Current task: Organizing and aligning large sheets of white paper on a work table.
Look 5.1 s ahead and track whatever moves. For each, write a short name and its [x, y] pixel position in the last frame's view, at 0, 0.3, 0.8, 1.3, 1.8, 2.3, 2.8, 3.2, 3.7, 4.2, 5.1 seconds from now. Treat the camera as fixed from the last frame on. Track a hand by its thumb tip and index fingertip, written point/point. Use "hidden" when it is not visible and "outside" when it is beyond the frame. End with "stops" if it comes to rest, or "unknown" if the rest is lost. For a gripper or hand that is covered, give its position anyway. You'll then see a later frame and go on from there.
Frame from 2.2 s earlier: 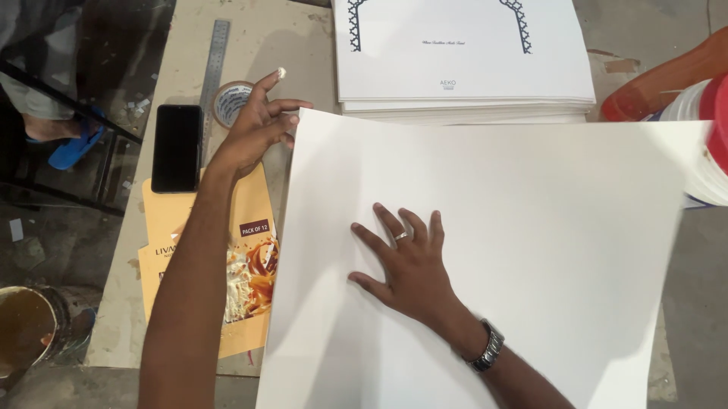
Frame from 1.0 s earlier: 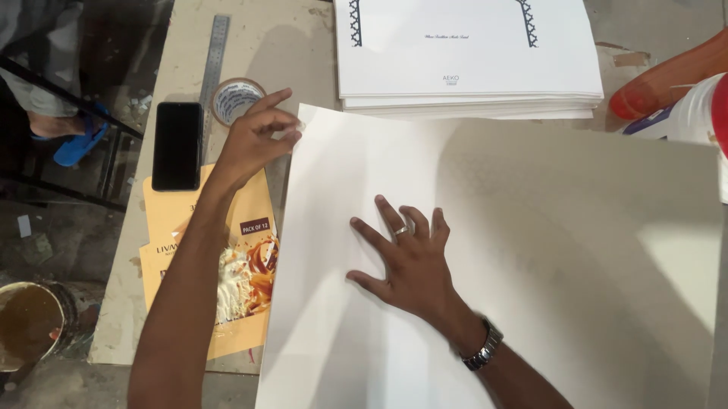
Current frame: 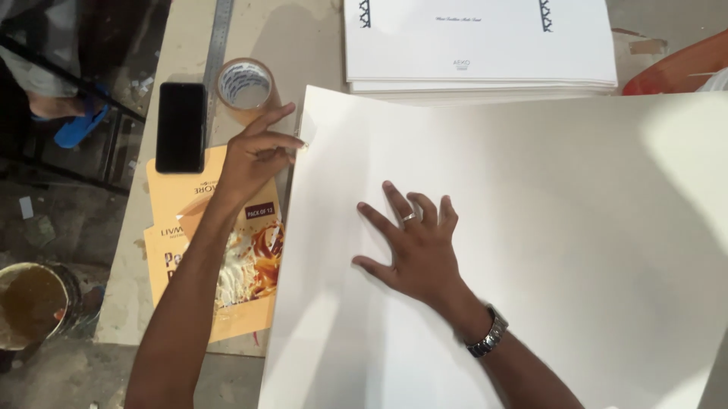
left hand: [287, 161]/[299, 147] [281, 218]/[293, 210] [280, 371]/[284, 364] [237, 376]/[271, 370] [257, 388]/[264, 375] [219, 315]/[204, 281] [222, 318]/[213, 300] [201, 340]/[207, 316] [201, 320]/[195, 303] [182, 350]/[178, 329] [301, 104]/[306, 93]
right hand: [355, 260]/[363, 208] [355, 259]/[364, 207] [361, 257]/[368, 209] [361, 257]/[367, 209] [362, 253]/[371, 206] [364, 254]/[375, 202] [369, 248]/[382, 200] stops

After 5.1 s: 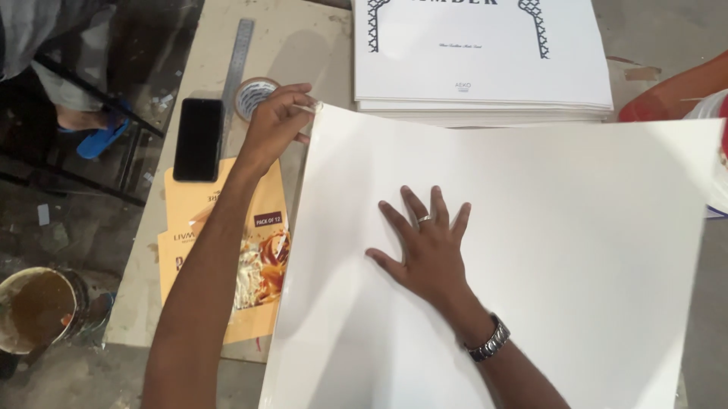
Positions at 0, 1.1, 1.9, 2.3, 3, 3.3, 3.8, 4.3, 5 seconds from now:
large white paper sheet: [489, 284] [489, 284] [489, 284] [489, 284] [489, 284] [489, 284] [489, 284] [456, 296] [457, 216]
left hand: [310, 116]/[315, 106] [311, 115]/[321, 103] [282, 245]/[295, 234] [264, 386]/[268, 379] outside/[255, 403] [279, 215]/[289, 183] [303, 96]/[310, 70] [367, 387]/[375, 348] [378, 395]/[372, 390]
right hand: [370, 254]/[385, 205] [370, 253]/[386, 206] [370, 252]/[385, 205] [373, 248]/[388, 204] [370, 247]/[383, 202] [369, 249]/[383, 202] [368, 251]/[384, 204] [391, 239]/[386, 226] [436, 350]/[415, 302]

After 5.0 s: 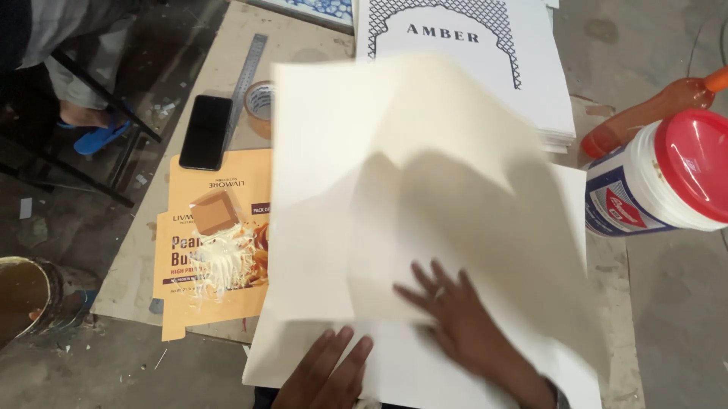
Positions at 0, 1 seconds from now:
large white paper sheet: [438, 204] [489, 53]
left hand: [364, 367]/[360, 354] [377, 326]/[360, 276]
right hand: [417, 329]/[399, 286] [420, 99]/[440, 94]

